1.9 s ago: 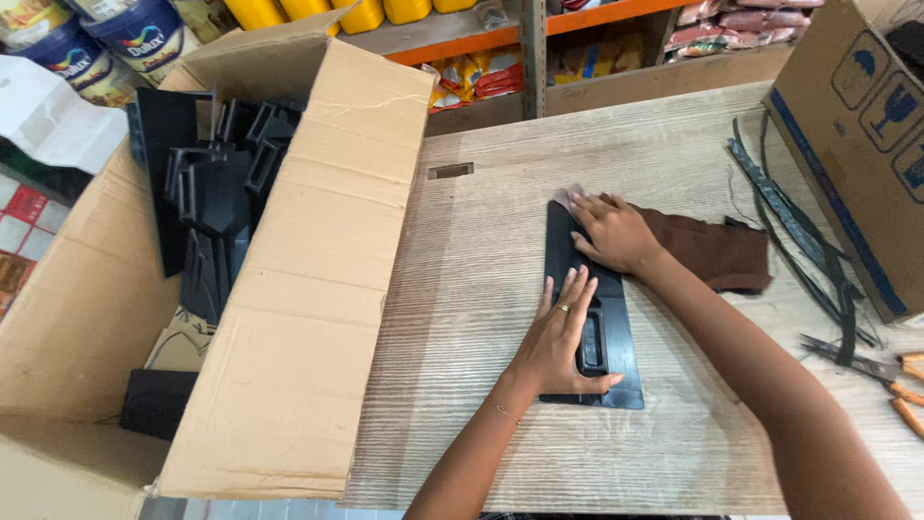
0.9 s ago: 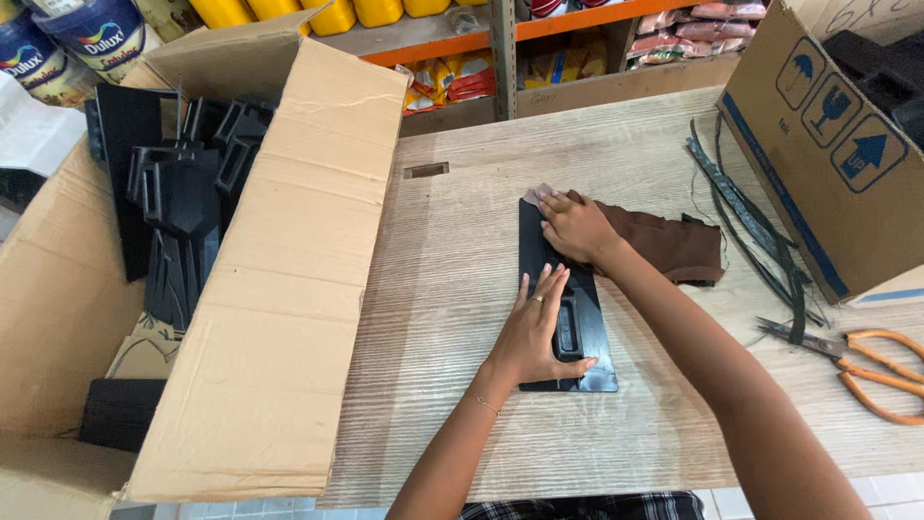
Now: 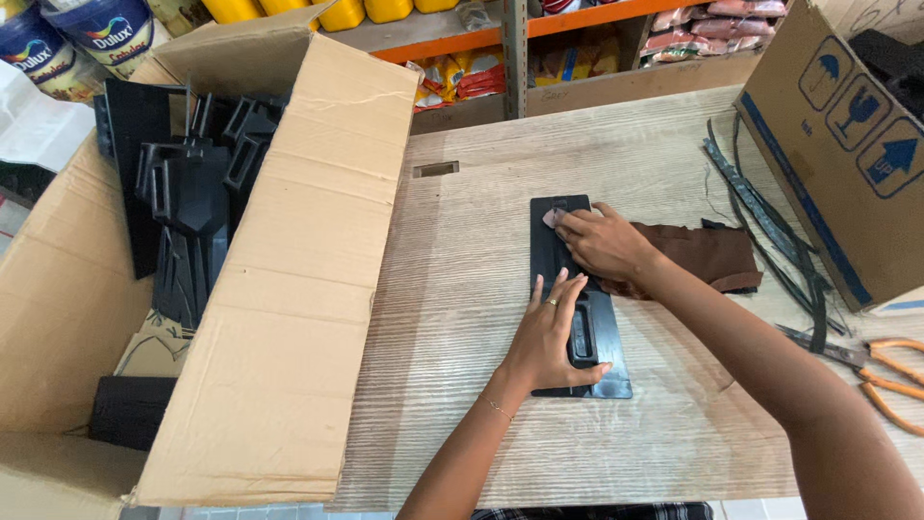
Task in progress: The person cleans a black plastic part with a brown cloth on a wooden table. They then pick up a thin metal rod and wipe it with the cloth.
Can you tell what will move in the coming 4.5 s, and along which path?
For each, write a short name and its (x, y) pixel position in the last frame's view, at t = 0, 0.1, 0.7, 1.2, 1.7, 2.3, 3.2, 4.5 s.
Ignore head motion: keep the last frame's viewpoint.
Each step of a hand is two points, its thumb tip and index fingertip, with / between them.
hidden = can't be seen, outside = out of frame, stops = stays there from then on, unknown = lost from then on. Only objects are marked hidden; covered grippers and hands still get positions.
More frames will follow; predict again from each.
brown cloth: (676, 257) (678, 254) (670, 256) (718, 302) (684, 246) (728, 345) (696, 257) (656, 265)
left hand: (607, 370)/(587, 279) (606, 371)/(588, 281) (606, 365)/(583, 282) (607, 365)/(586, 281) (606, 366)/(587, 281) (607, 365)/(588, 274) (606, 367)/(588, 277) (639, 424)/(627, 339)
right hand: (570, 246)/(560, 231) (568, 236)/(557, 221) (567, 237)/(557, 215) (602, 307)/(581, 280) (583, 227)/(567, 203) (618, 391)/(603, 362) (585, 240)/(571, 210) (545, 260)/(529, 254)

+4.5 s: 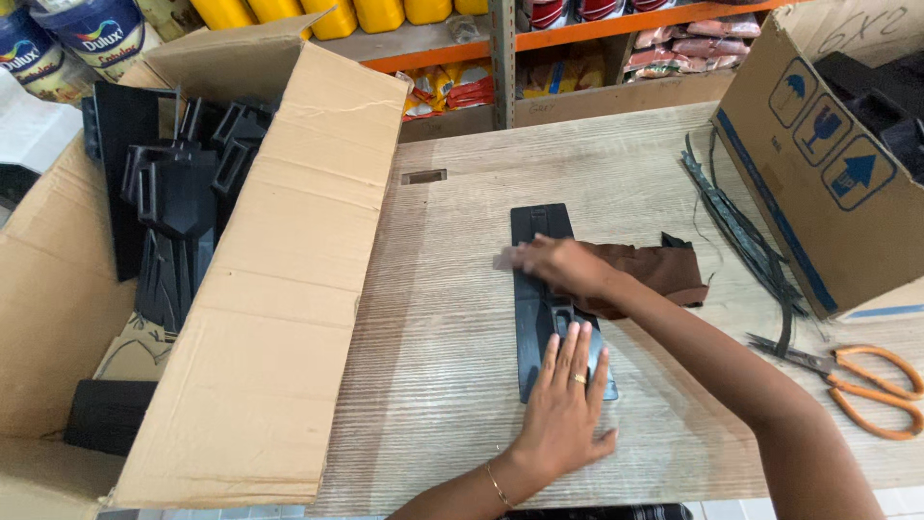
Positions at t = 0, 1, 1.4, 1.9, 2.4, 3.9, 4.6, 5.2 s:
brown cloth: (635, 274) (611, 248) (627, 278) (639, 249) (655, 284) (693, 395) (686, 355) (651, 314)
left hand: (618, 430)/(607, 347) (645, 455)/(613, 356) (649, 450)/(613, 352) (615, 387)/(599, 347) (605, 369)/(599, 342) (569, 327)/(530, 291) (550, 320)/(531, 293) (568, 332)/(534, 294)
right hand: (529, 268)/(513, 263) (518, 251)/(505, 215) (562, 290)/(533, 323) (539, 239)/(526, 212) (555, 297)/(537, 298) (561, 440)/(546, 381) (597, 315)/(575, 298) (582, 245)/(579, 217)

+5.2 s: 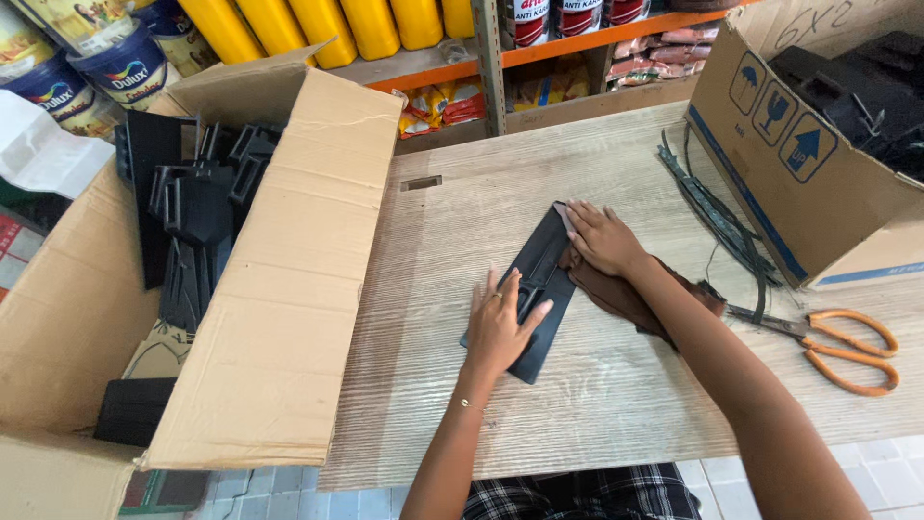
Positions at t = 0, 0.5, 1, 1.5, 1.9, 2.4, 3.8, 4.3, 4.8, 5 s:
black plastic trowel: (528, 287) (543, 297) (544, 292) (532, 287) (522, 309) (520, 324) stops
brown cloth: (635, 296) (716, 369) (727, 388) (635, 339) (692, 361) (642, 339) (612, 304) (635, 344) (645, 346) (639, 328)
left hand: (550, 306)/(519, 277) (519, 290)/(508, 274) (521, 253)/(461, 237) (517, 253)/(461, 231) (513, 267)/(478, 221) (529, 278)/(525, 222) (529, 278)/(522, 223) (525, 263)/(502, 220) stops
right hand: (567, 236)/(563, 210) (630, 313)/(612, 283) (625, 342)/(603, 311) (548, 307)/(531, 286) (594, 336)/(571, 322) (543, 321)/(528, 294) (542, 260)/(528, 232) (553, 323)/(538, 305) (549, 336)/(539, 323) (546, 326)/(534, 309)

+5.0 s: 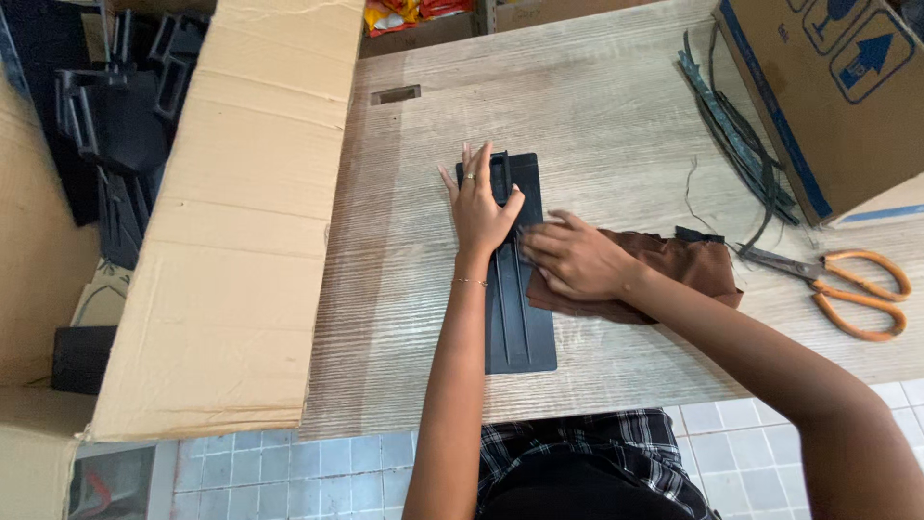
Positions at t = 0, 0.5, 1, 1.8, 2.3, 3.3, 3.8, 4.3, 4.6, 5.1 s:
brown cloth: (642, 274) (648, 296) (652, 261) (651, 271) (645, 261) (647, 278) (646, 272) (652, 265) (643, 276) (649, 277)
right hand: (539, 272)/(526, 251) (563, 374)/(534, 355) (547, 282)/(524, 260) (543, 296)/(541, 296) (540, 282)/(536, 281) (544, 335)/(542, 332) (537, 317)/(546, 319) (540, 281)/(544, 283) (544, 332)/(553, 334) (541, 326)/(543, 327)

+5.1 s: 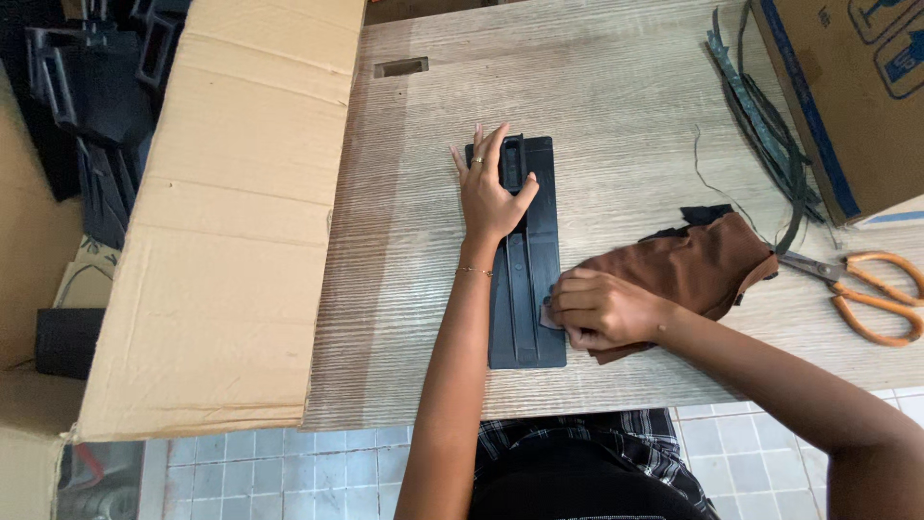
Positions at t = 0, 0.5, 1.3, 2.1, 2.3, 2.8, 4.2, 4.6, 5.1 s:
brown cloth: (676, 276) (678, 267) (682, 283) (674, 256) (671, 251) (668, 241) (676, 271) (675, 287) (672, 283)
right hand: (557, 323)/(558, 324) (562, 296)/(563, 297) (573, 335)/(571, 336) (554, 262)/(550, 259) (547, 247)/(543, 248) (552, 240)/(543, 237) (559, 309)/(540, 291) (563, 345)/(541, 328) (562, 331)/(539, 322)

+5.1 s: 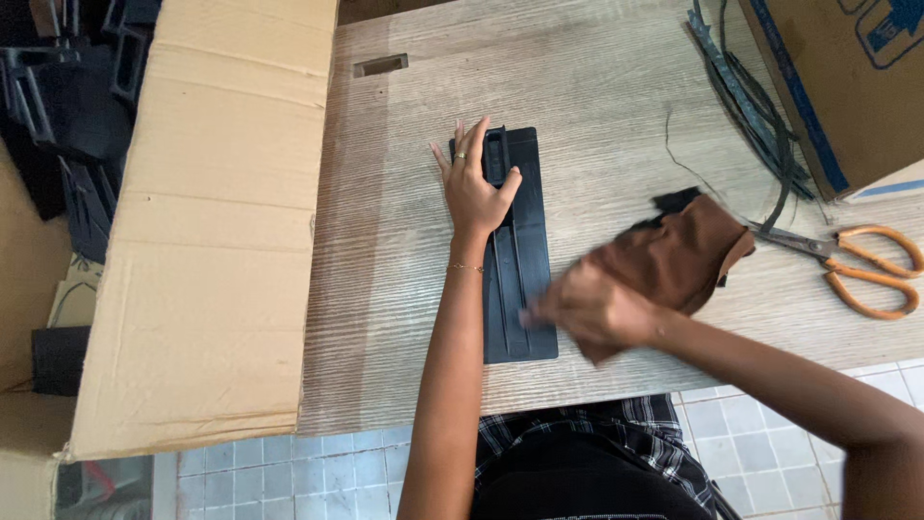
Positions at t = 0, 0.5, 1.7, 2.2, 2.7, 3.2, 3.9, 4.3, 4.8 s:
brown cloth: (658, 270) (662, 243) (652, 292) (630, 273) (639, 283) (639, 280) (639, 278) (634, 268) (640, 287)
right hand: (550, 325)/(528, 317) (537, 287)/(523, 240) (518, 354)/(503, 304) (499, 265)/(505, 236) (518, 280)/(514, 263) (520, 291)/(512, 273) (516, 272)/(506, 252) (513, 252)/(519, 243) (522, 303)/(521, 287)

